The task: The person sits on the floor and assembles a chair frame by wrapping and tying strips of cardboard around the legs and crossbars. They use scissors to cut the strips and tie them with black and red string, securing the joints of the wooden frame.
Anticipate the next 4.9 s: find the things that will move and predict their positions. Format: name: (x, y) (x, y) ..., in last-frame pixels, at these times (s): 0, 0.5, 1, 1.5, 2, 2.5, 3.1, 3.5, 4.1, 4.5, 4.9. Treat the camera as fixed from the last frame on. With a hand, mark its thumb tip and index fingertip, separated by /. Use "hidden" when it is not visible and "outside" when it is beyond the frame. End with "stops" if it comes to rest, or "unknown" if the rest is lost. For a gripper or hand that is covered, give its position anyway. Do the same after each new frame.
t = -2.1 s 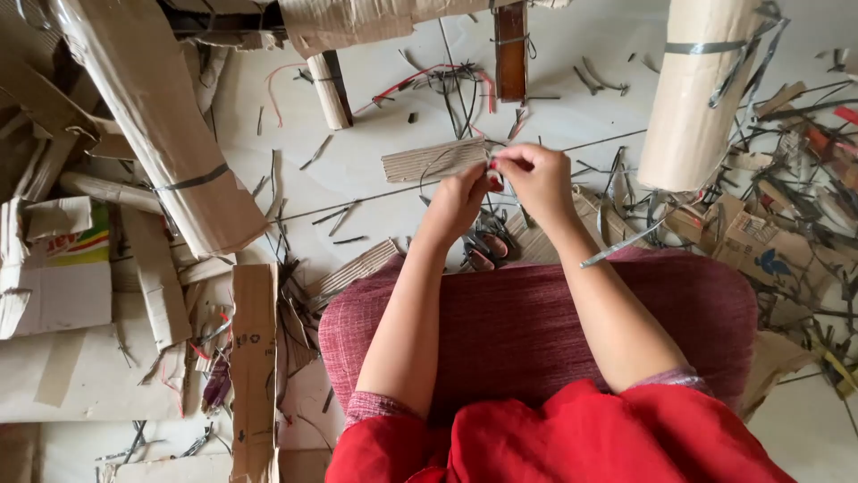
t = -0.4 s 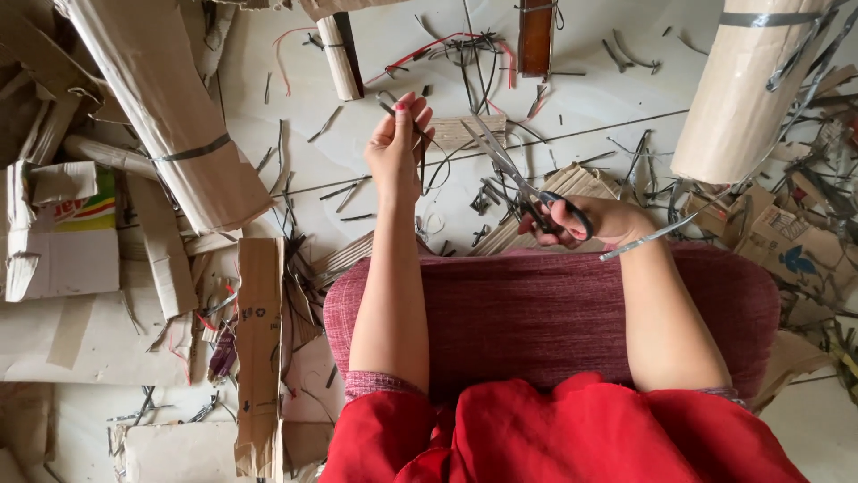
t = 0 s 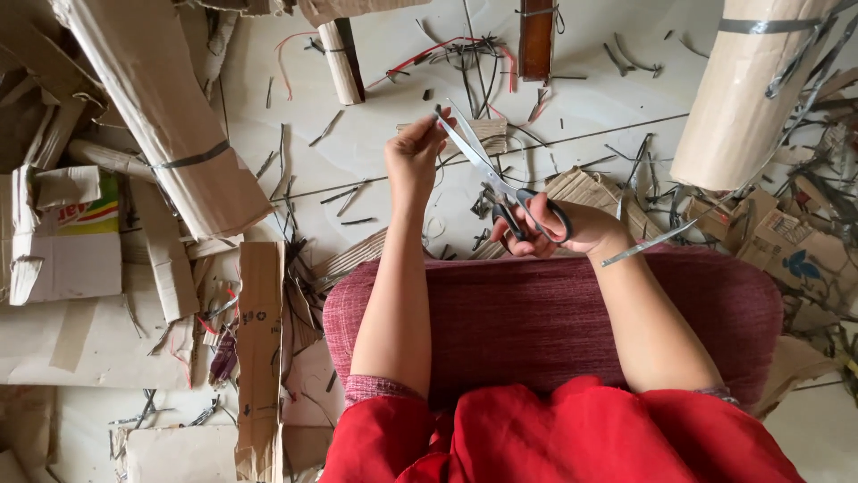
scissors with black and red handles: (500, 185) (484, 162) (525, 190) (523, 184) (514, 191) (492, 173) (503, 168) (500, 169) (503, 176) (510, 179) (514, 187)
dark grey plastic string: (440, 123) (451, 142) (442, 136) (434, 127) (438, 125) (449, 129) (454, 127) (453, 108) (460, 121) (487, 120) (469, 141)
left hand: (445, 125)/(447, 110) (461, 124)/(465, 117) (417, 113)/(419, 103) (415, 106)/(416, 98) (420, 108)/(427, 100) (456, 125)/(464, 122) (478, 143)/(453, 102) (456, 125)/(461, 108) (451, 128)/(461, 100) (457, 134)/(482, 105) (464, 138)/(474, 160)
right hand: (536, 194)/(498, 238) (494, 188)/(502, 215) (533, 222)/(545, 240) (524, 218)/(537, 229) (547, 212)/(522, 243) (520, 191)/(493, 227) (524, 187)/(500, 222) (523, 190)/(504, 222) (536, 201)/(531, 235) (560, 206)/(526, 244) (570, 209)/(528, 253)

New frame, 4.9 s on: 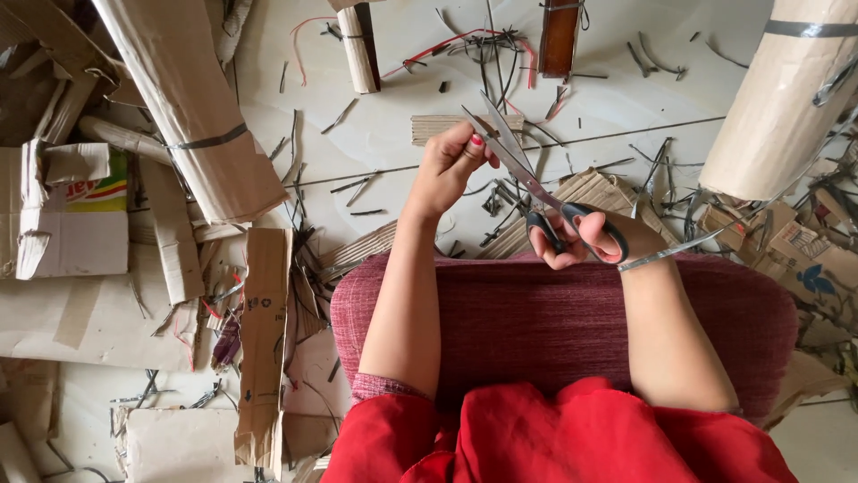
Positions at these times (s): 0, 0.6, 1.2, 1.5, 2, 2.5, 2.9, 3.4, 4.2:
scissors with black and red handles: (532, 186) (549, 175) (538, 102) (516, 86) (562, 47) (567, 127) (578, 125) (555, 149) (485, 195)
dark grey plastic string: (488, 137) (465, 109) (485, 113) (485, 127) (475, 107) (497, 150) (490, 148) (377, 102) (426, 110)
left hand: (483, 133)/(492, 157) (459, 113)/(468, 136) (477, 113)/(470, 64) (482, 125)/(474, 68) (417, 141)/(431, 147) (449, 149)/(461, 164) (452, 145)/(461, 161) (388, 106)/(394, 110) (415, 107)/(418, 103)
right hand: (591, 212)/(543, 254) (588, 205)/(574, 243) (518, 152)/(529, 134) (490, 121)/(484, 119) (572, 68)/(575, 70) (567, 154)/(576, 156) (575, 160)/(580, 162) (549, 188)/(545, 191) (516, 214)/(488, 247)

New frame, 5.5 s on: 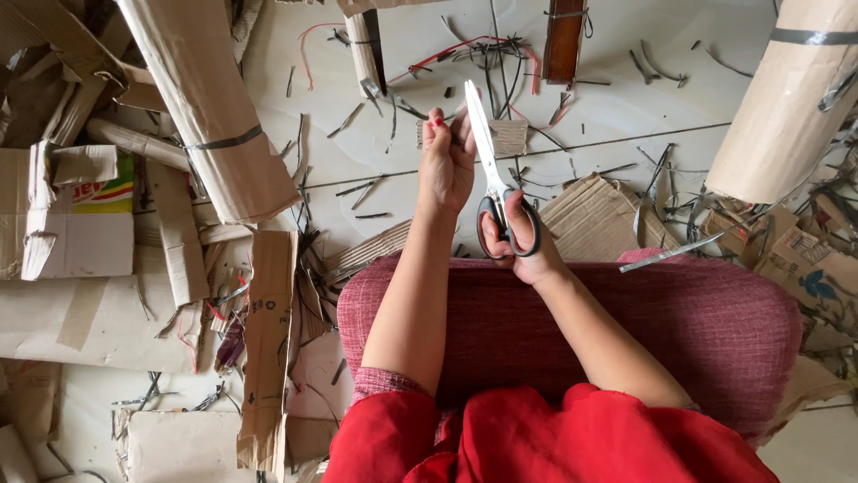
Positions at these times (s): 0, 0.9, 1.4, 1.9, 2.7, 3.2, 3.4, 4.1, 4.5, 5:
scissors with black and red handles: (492, 181) (501, 206) (498, 198) stops
dark grey plastic string: (413, 113) (438, 86) (473, 118) (471, 118) (470, 45) (494, 28) (482, 20) (474, 14) outside outside
left hand: (436, 119)/(441, 112) (449, 110)/(467, 107) (467, 129)/(480, 135) (457, 112)/(462, 105) (457, 89)/(465, 75) (475, 44)/(462, 20) (473, 26)/(488, 23) (477, 58)/(487, 63) (500, 55)/(504, 57) (479, 18)/(486, 26)
right hand: (520, 186)/(484, 230) (507, 230)/(515, 232) (520, 171)/(513, 171) (496, 118)/(485, 118) outside outside outside outside outside outside/(481, 0)

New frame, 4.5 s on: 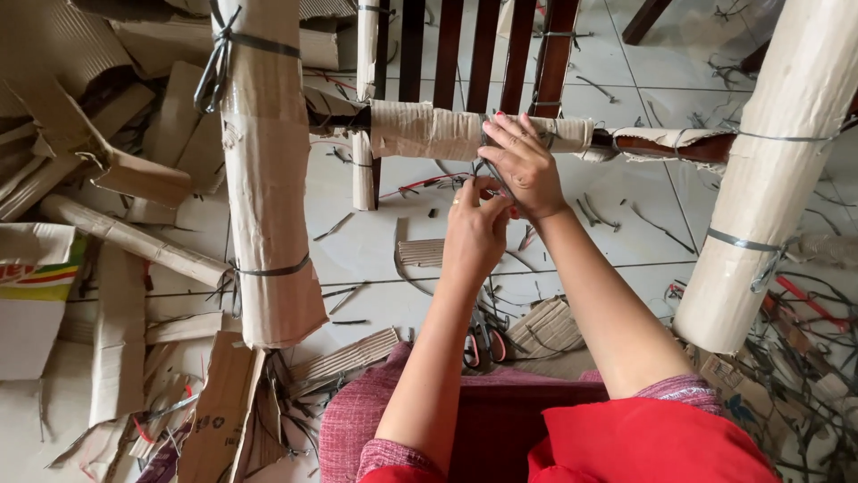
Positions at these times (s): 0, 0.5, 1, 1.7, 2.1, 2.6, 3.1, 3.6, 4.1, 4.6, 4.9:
dark grey plastic string: (483, 164) (494, 143) (497, 141) (493, 122) (493, 128) (493, 133) (491, 135) (487, 132) (493, 115) (509, 120) (506, 127)
left hand: (505, 208)/(509, 210) (498, 183)/(503, 190) (488, 168)/(497, 142) (485, 155)/(492, 149) (483, 159)/(473, 138) (484, 154)/(488, 159) (468, 157)/(476, 157) (475, 163)/(477, 173) (477, 128)/(482, 134) (492, 135)/(501, 108) (489, 119)/(489, 118)
right hand: (484, 152)/(478, 151) (497, 168)/(496, 169) (502, 157)/(499, 159) (497, 136)/(492, 131) (489, 146)/(487, 147) (496, 147)/(495, 153) (494, 137)/(498, 128) (489, 95)/(487, 88) (515, 97)/(513, 88) (506, 124)/(505, 121) (522, 135)/(519, 126)

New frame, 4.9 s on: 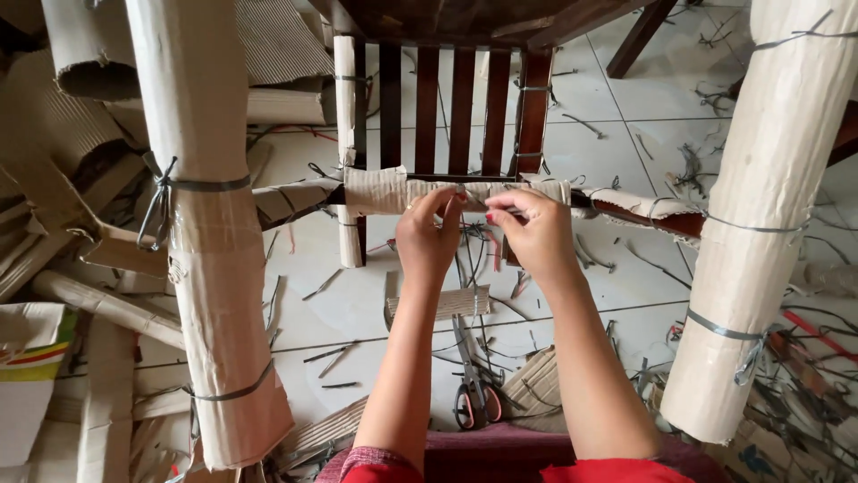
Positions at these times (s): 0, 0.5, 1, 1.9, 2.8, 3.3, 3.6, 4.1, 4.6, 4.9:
scissors with black and red handles: (471, 373) (471, 373) (471, 373) (471, 373) (471, 373) (471, 373) (471, 373) (470, 367) (496, 356) (493, 292)
dark grey plastic string: (475, 204) (461, 206) (460, 201) (458, 194) (463, 202) (460, 222) (458, 220) (470, 261) (458, 211) (454, 209)
left hand: (458, 196)/(458, 195) (456, 199)/(460, 202) (448, 199)/(452, 209) (456, 215)/(456, 206) (448, 244)/(451, 249) (450, 237)/(455, 238) (464, 239)/(457, 234) (462, 245)/(457, 252) (450, 234)/(445, 233) (443, 229)/(441, 225)
right hand: (490, 212)/(486, 205) (458, 197)/(453, 176) (469, 197)/(462, 196) (470, 201)/(469, 203) (476, 173)/(468, 171) (470, 254)/(463, 251) (476, 268)/(477, 253) (462, 402)/(489, 394) (522, 388)/(505, 390) (543, 318)/(485, 334)

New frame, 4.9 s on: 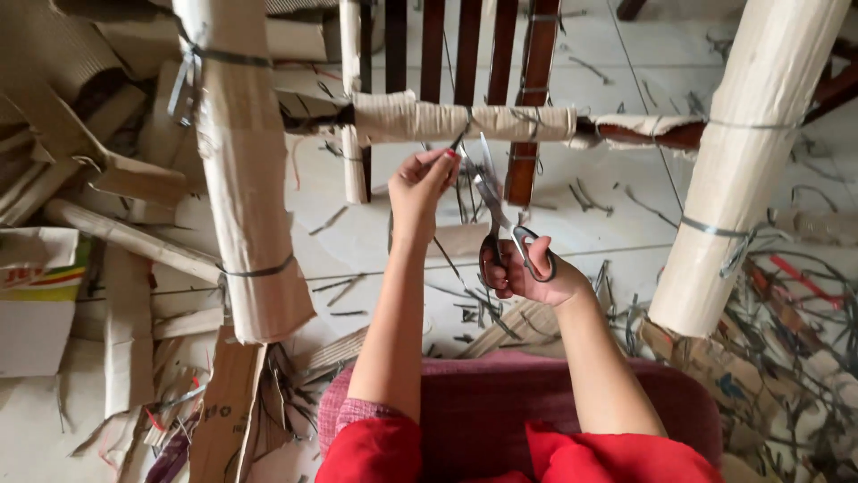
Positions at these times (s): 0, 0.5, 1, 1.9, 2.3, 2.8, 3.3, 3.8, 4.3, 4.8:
scissors with black and red handles: (497, 215) (489, 193) (503, 266) (489, 303) stops
dark grey plastic string: hidden hidden hidden (424, 288) (442, 267) (451, 230) (408, 138) (404, 142) (411, 153) (410, 157)
left hand: (450, 153)/(448, 151) (455, 160)/(453, 156) (457, 217)/(459, 207) (412, 262)/(414, 253) (449, 275)/(436, 262) (457, 243)/(441, 228) (404, 166)/(402, 153) (406, 170)/(401, 160) (410, 182)/(403, 176) (413, 174)/(402, 165)
right hand: (544, 239)/(488, 259) (536, 208)/(486, 235) (501, 279)/(518, 294) (429, 295)/(432, 291) (442, 282)/(447, 284) (457, 222)/(462, 222) (391, 105)/(401, 102) (387, 93)/(376, 91) (378, 103)/(383, 110) (354, 111)/(392, 119)

